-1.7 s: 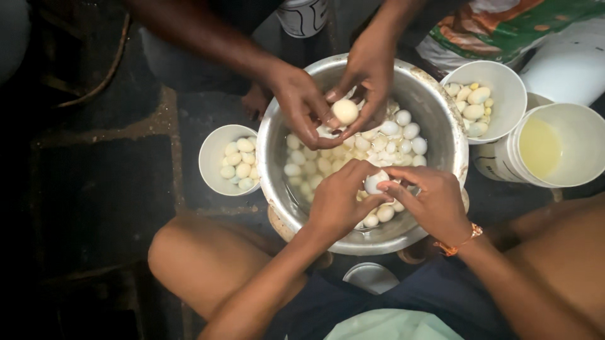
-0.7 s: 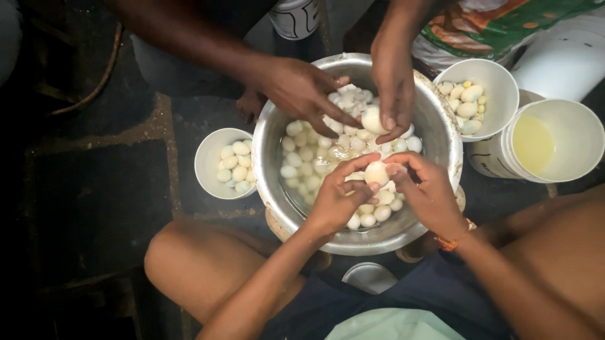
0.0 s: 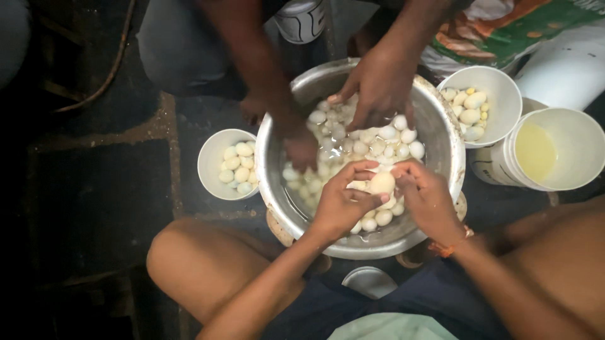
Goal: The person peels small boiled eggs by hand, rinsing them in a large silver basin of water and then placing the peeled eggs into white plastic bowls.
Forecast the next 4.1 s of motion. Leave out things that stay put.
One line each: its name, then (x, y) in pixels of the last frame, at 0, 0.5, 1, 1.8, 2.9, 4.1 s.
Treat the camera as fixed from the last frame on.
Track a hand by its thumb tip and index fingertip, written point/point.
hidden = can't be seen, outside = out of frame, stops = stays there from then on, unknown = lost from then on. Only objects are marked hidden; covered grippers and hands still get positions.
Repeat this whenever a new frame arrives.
small boiled egg: (382, 184) (370, 180) (377, 177) (374, 170) (368, 175) hidden
left hand: (385, 199)/(376, 165) (382, 195)/(370, 169) (380, 192)/(379, 163) (381, 190)/(373, 159) (366, 177)/(373, 161) (416, 226)/(411, 200)
right hand: (395, 173)/(389, 174) (387, 184)/(380, 171) (388, 182)/(386, 166) (399, 177)/(392, 165) (416, 168)/(408, 166) (318, 208)/(315, 198)

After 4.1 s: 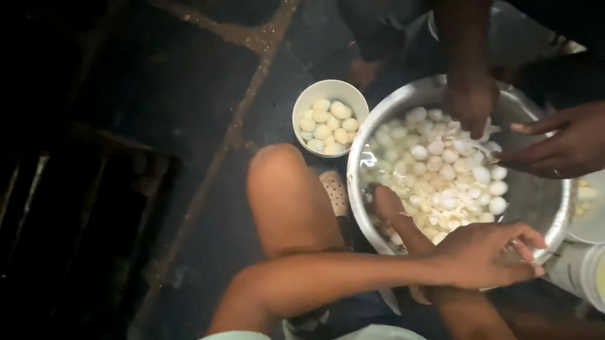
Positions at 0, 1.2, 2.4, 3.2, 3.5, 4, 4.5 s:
left hand: (537, 275)/(530, 248) (553, 285)/(556, 268) (520, 245)/(534, 205) (500, 232)/(524, 207) (502, 232)/(506, 201) stops
right hand: (366, 199)/(367, 189) (393, 133)/(376, 129) (518, 224)/(495, 218) (493, 230)/(502, 205) (494, 227)/(503, 205) (505, 223)/(497, 217) (501, 225)/(495, 207)

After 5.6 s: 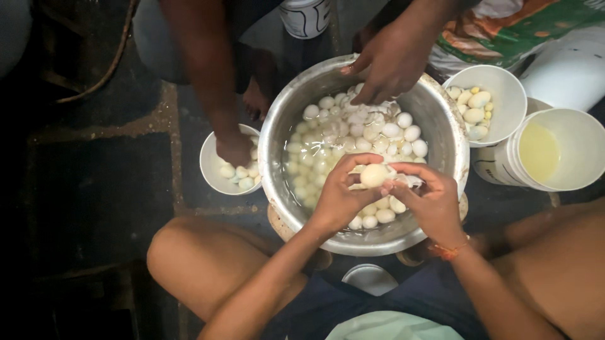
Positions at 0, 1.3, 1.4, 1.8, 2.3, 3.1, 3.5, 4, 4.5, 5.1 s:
small boiled egg: (373, 175) (352, 168) (352, 170) hidden hidden hidden hidden hidden hidden hidden
small boiled egg: hidden hidden hidden hidden hidden (318, 200) (330, 197) (351, 192) (379, 185) (375, 184)
left hand: (385, 192)/(378, 161) (359, 170)/(365, 154) (364, 170)/(367, 157) (391, 212)/(401, 190) (385, 217)/(396, 198) (401, 219)/(421, 205) (395, 215)/(409, 201) (379, 196)/(384, 174) (374, 201)/(374, 166) (377, 202)/(381, 172)
right hand: (390, 186)/(392, 167) (394, 174)/(397, 158) (390, 176)/(388, 162) (366, 204)/(354, 184) (277, 174)/(273, 172) (312, 208)/(316, 197) (368, 227)/(369, 216) (361, 231)/(358, 219) (399, 173)/(381, 177) (390, 178)/(372, 171)

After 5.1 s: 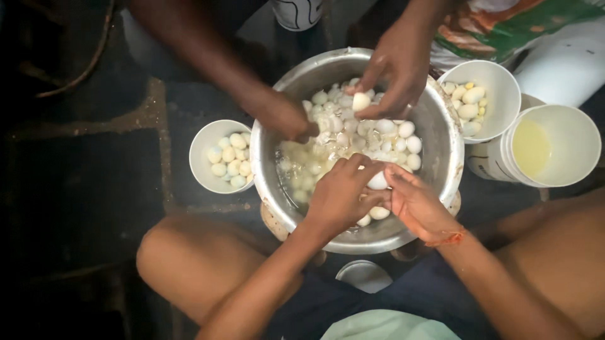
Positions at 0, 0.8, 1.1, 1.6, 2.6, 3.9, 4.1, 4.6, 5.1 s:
small boiled egg: (377, 178) (379, 177) (378, 177) (377, 175) (377, 175) (378, 173) (377, 170) (352, 174) hidden
left hand: (380, 196)/(384, 166) (383, 195)/(383, 160) (387, 198)/(381, 165) (381, 190)/(373, 160) (383, 189)/(373, 163) (384, 184)/(374, 162) (379, 185)/(374, 159) (368, 177)/(362, 158) (411, 192)/(403, 166)
right hand: (392, 173)/(373, 166) (389, 178)/(377, 169) (393, 173)/(380, 168) (378, 189)/(378, 164) (391, 185)/(386, 167) (388, 181)/(387, 163) (391, 178)/(387, 163) (396, 174)/(401, 152) (408, 164)/(387, 164)

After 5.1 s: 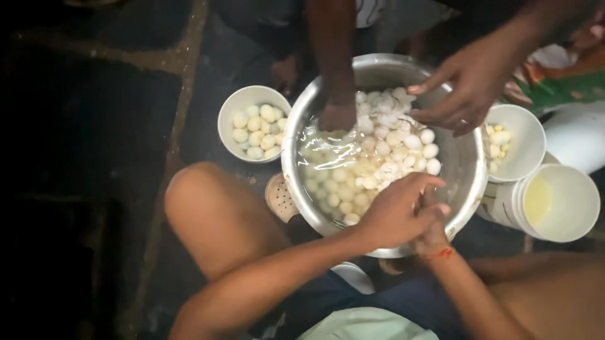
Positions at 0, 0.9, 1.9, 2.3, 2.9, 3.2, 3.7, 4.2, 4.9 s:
left hand: (443, 212)/(439, 185) (403, 162)/(397, 152) (358, 142)/(354, 135) (389, 159)/(381, 148) (409, 184)/(404, 166) (418, 202)/(419, 170) (425, 200)/(420, 167) (420, 201)/(425, 167) (421, 204)/(421, 160)
right hand: (431, 186)/(407, 181) (328, 178)/(326, 183) (326, 198)/(330, 186) (340, 208)/(346, 195) (409, 196)/(400, 185) (428, 180)/(409, 188) (422, 194)/(422, 170) (424, 195)/(429, 170) (420, 194)/(424, 168)

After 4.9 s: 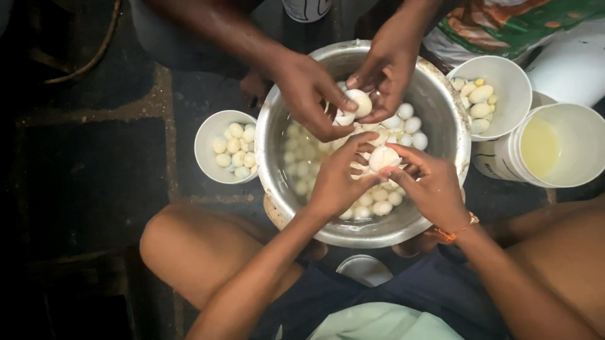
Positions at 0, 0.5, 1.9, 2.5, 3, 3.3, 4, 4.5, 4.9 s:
small boiled egg: (384, 159) (375, 156) (378, 164) (366, 152) (376, 164) (377, 166) (332, 180) (332, 184) (270, 162)
left hand: (388, 183)/(379, 140) (381, 175)/(378, 140) (386, 179)/(383, 149) (364, 154)/(371, 145) (387, 176)/(382, 150) (386, 176)/(384, 151) (385, 200)/(392, 185) (388, 198)/(394, 184) (396, 202)/(410, 188)
right hand: (388, 173)/(388, 146) (400, 163)/(393, 151) (394, 169)/(391, 154) (401, 166)/(404, 149) (387, 169)/(390, 157) (389, 168)/(390, 159) (324, 184)/(325, 176) (323, 186)/(324, 185) (279, 156)/(273, 153)

